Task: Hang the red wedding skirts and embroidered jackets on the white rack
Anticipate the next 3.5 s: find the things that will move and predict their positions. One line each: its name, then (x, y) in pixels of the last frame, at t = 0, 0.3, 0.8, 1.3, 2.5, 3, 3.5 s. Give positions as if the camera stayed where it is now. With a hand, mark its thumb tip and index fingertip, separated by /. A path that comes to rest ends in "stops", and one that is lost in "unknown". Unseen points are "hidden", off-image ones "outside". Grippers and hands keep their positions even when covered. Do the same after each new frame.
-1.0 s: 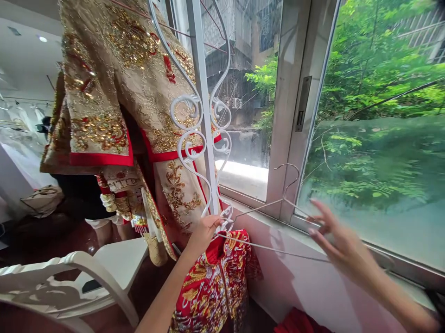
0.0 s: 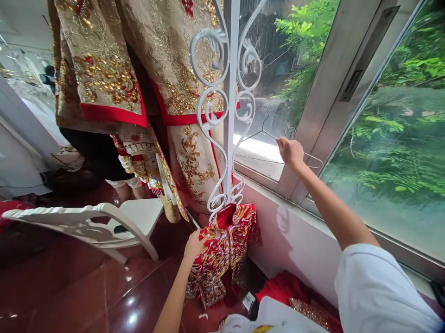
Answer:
white wire hanger: (273, 148) (267, 152) (279, 158) stops
red embroidered jacket: (221, 250) (222, 246) (217, 242) (218, 237) (202, 220) (221, 217) (232, 197)
red and black hanger: (225, 212) (225, 212) (224, 212) (229, 201) (212, 129) stops
left hand: (207, 233)/(204, 232) (205, 235)/(199, 233) (203, 234)/(199, 237) (192, 209)/(190, 206) (214, 166)/(225, 151) (202, 164)/(208, 167) (170, 175)/(176, 165)
right hand: (277, 139)/(281, 143) (269, 143)/(271, 146) (241, 212)/(243, 210) unknown

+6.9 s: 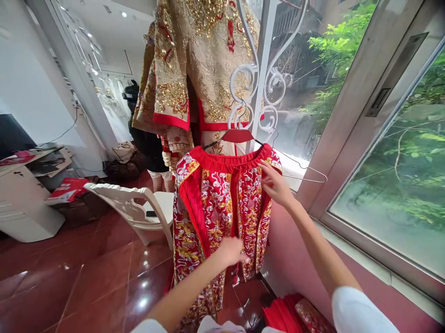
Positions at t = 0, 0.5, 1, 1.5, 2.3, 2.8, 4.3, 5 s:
red pleated wedding skirt: (226, 213) (231, 212) (233, 203) (233, 202) (231, 204) (233, 203) (230, 268) (226, 273)
left hand: (245, 257)/(241, 252) (232, 183)/(234, 182) (233, 182)/(233, 182) (233, 180)/(235, 182) (235, 178)/(240, 179) (215, 168)/(210, 161) (183, 244)/(188, 234) (181, 244)/(188, 249)
right hand: (265, 184)/(260, 168) (254, 188)/(248, 177) (253, 277)/(250, 267) unknown

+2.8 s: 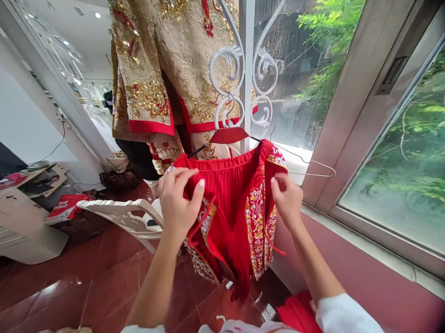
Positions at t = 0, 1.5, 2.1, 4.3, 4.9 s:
red pleated wedding skirt: (231, 215) (238, 280) (233, 287) (234, 231) (249, 212)
left hand: (203, 180)/(197, 170) (183, 260)/(188, 248) (181, 262)/(188, 266) (261, 138)/(256, 143) (265, 133)/(262, 140)
right hand: (265, 184)/(269, 181) (292, 267)/(276, 260) (283, 236)/(280, 239) (299, 145)/(285, 162) (307, 152)/(310, 150)

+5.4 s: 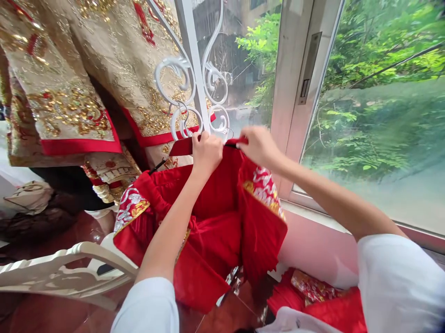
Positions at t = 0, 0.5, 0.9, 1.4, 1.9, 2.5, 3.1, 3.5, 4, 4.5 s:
red pleated wedding skirt: (209, 227) (193, 239) (191, 236) (202, 228) (206, 227) (206, 225) (209, 218) (210, 223) (207, 222) (200, 226)
red and black hanger: (188, 146) (193, 145) (184, 147) (185, 146) (183, 147) (189, 145) (189, 145) (181, 146) (183, 146) (178, 147)
left hand: (222, 143)/(223, 145) (183, 158)/(186, 150) (109, 209)/(102, 190) (130, 179)/(136, 180) (138, 157)/(140, 158) (150, 160)/(145, 172) (149, 168)/(145, 183) (217, 145)/(218, 142) (217, 144)/(221, 145) (215, 149)/(218, 150)
right hand: (239, 146)/(241, 148) (209, 146)/(209, 144) (181, 141)/(194, 144) (185, 152)/(194, 149) (183, 149)/(195, 150) (229, 149)/(230, 157) (231, 137)/(232, 144) (231, 140)/(232, 146) (239, 150)/(233, 151) (246, 150)/(231, 161)

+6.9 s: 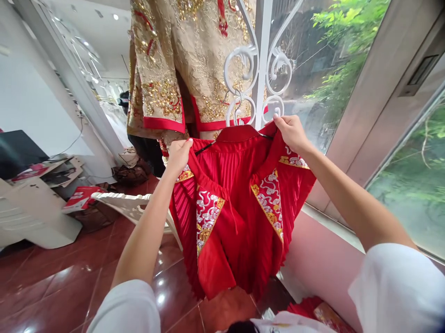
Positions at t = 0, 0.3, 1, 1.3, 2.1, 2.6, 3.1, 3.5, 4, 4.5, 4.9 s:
red pleated wedding skirt: (236, 208) (241, 214) (233, 208) (232, 203) (232, 199) (232, 197) (233, 198) (236, 200) (235, 203) (238, 203) (239, 204)
left hand: (192, 139)/(184, 151) (207, 143)/(206, 146) (230, 221)/(223, 213) (232, 214)/(231, 216) (239, 249)/(240, 251) (243, 240)/(240, 247) (243, 222)/(243, 225) (242, 220)/(243, 228) (247, 236)/(248, 238) (249, 237)/(255, 239) (249, 220)/(251, 219)
right hand: (273, 114)/(283, 130) (258, 140)/(266, 145) (248, 204)/(253, 206) (239, 227)/(239, 229) (239, 238)/(241, 248) (243, 210)/(242, 218) (244, 206)/(245, 214) (255, 189)/(254, 198) (253, 210)/(256, 220) (254, 224)/(256, 230) (250, 229)/(254, 236)

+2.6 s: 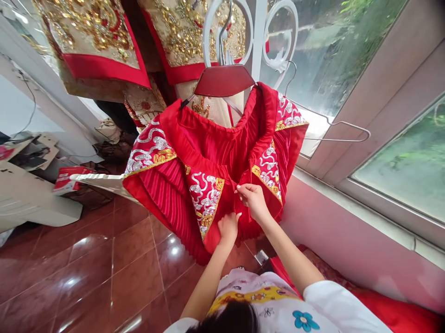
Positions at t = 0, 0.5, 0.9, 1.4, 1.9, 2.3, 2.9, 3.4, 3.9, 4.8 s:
red pleated wedding skirt: (224, 171) (224, 174) (228, 176) (227, 179) (230, 181) (231, 182) (230, 179) (231, 179) (230, 184) (230, 189)
left hand: (238, 214)/(235, 219) (237, 198)/(237, 200) (236, 196)/(238, 203) (241, 213)/(243, 215) (244, 216)/(251, 217) (244, 201)/(247, 199) (241, 198)/(228, 194) (197, 217)/(198, 214) (183, 208)/(154, 200) (224, 182)/(214, 195)
right hand: (237, 187)/(236, 195) (237, 184)/(239, 192) (250, 163)/(249, 174) (248, 186)/(251, 196) (249, 206)/(252, 210) (245, 210)/(250, 216) (246, 211)/(252, 218) (246, 213)/(253, 219) (247, 210)/(257, 216) (271, 182)/(267, 182)

